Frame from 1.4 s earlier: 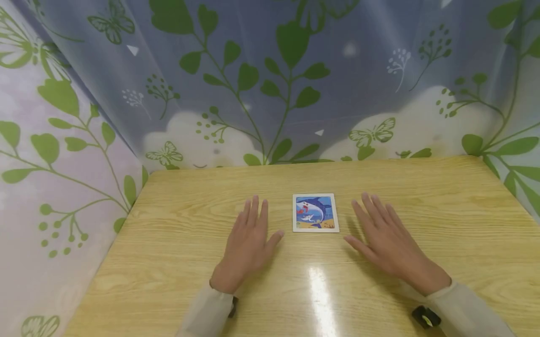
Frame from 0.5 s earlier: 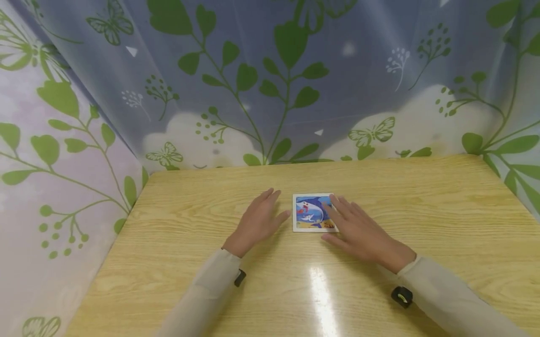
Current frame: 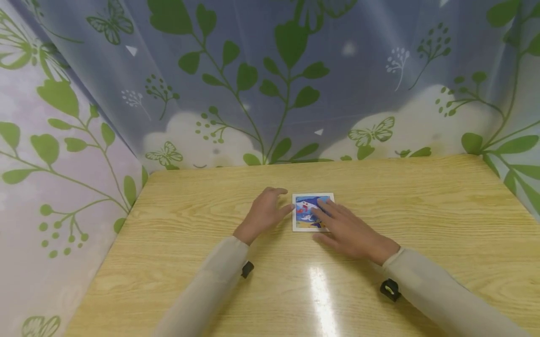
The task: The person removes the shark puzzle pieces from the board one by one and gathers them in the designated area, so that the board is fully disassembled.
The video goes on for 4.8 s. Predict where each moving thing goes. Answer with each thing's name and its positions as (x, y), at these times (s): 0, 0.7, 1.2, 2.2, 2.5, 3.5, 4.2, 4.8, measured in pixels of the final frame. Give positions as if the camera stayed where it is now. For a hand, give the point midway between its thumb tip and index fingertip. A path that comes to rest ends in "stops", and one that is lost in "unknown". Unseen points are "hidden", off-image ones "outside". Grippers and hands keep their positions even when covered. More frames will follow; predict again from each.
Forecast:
blue and white corner puzzle piece: (302, 202) (302, 202) (302, 201) (303, 201) (303, 201) (302, 201) (296, 199) (271, 200)
left hand: (290, 197) (295, 198) (297, 199) (297, 201) (298, 200) (298, 196) (291, 192) (267, 194)

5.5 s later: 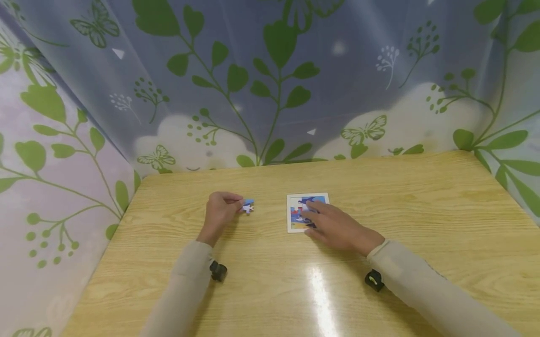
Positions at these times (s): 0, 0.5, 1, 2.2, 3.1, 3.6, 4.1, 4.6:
red and blue puzzle piece: (296, 213) (296, 213) (296, 213) (296, 213) (297, 214) (298, 213) (297, 211) (285, 212)
left hand: (245, 200) (244, 202) (243, 202) (289, 206) (293, 208) (292, 206) (291, 204) (280, 204)

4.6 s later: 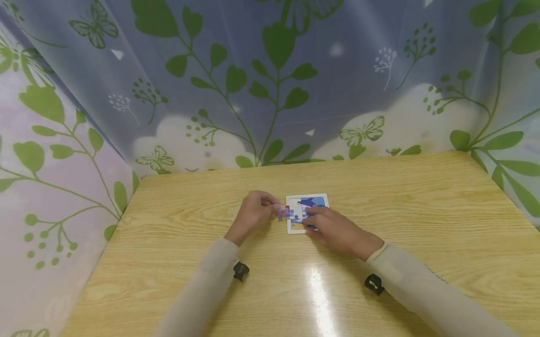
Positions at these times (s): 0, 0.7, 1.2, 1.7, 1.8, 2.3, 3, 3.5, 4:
red and blue puzzle piece: (284, 213) (258, 216) (243, 218) stops
left hand: (279, 205) (253, 208) (239, 212) (239, 214) (240, 214) (242, 214) (253, 212) (280, 215) (294, 220)

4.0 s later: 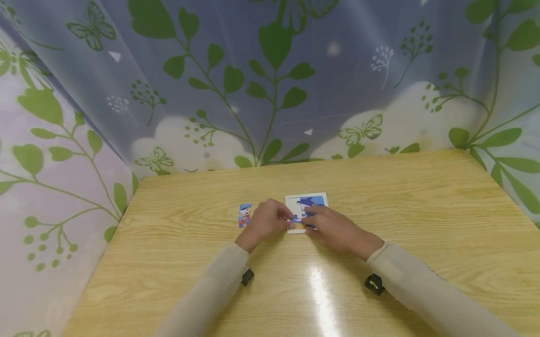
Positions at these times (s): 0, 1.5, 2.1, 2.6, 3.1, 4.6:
yellow and blue corner puzzle piece: (297, 225) (298, 222) (290, 220) (266, 220) (249, 225) (244, 230)
left hand: (293, 220) (292, 218) (285, 213) (263, 214) (247, 218) (244, 224)

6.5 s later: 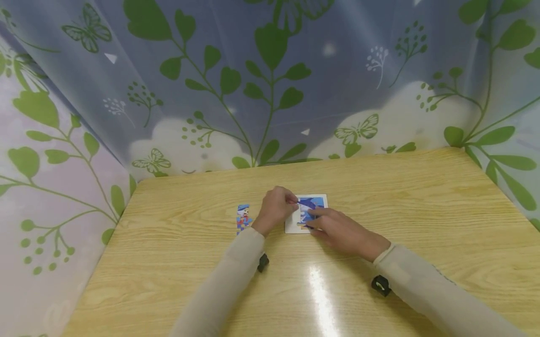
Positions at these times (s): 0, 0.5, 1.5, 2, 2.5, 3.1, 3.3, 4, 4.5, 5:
dark blue shark fin puzzle piece: (306, 202) (306, 202) (293, 201) (272, 201) (260, 206) stops
left hand: (296, 202) (296, 201) (284, 199) (264, 200) (253, 205) (252, 208) (252, 207) (277, 202) (296, 207) (299, 208)

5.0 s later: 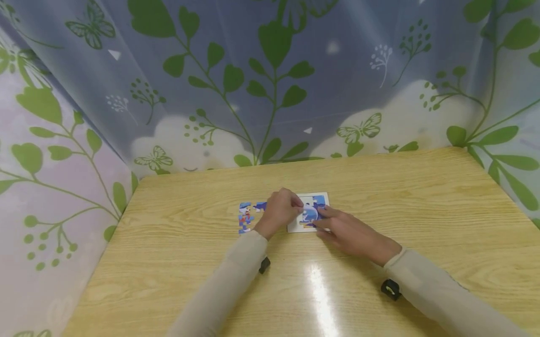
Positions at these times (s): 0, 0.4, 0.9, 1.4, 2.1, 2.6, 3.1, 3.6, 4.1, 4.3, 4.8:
white and light blue puzzle piece: (309, 213) (310, 212) (309, 213) (304, 211) (280, 213) (265, 215) (260, 219) (262, 220) (264, 224) hidden hidden
left hand: (301, 206) (302, 206) (303, 205) (297, 206) (274, 206) (260, 210) (257, 214) (257, 214) (268, 213) (278, 214) (296, 216)

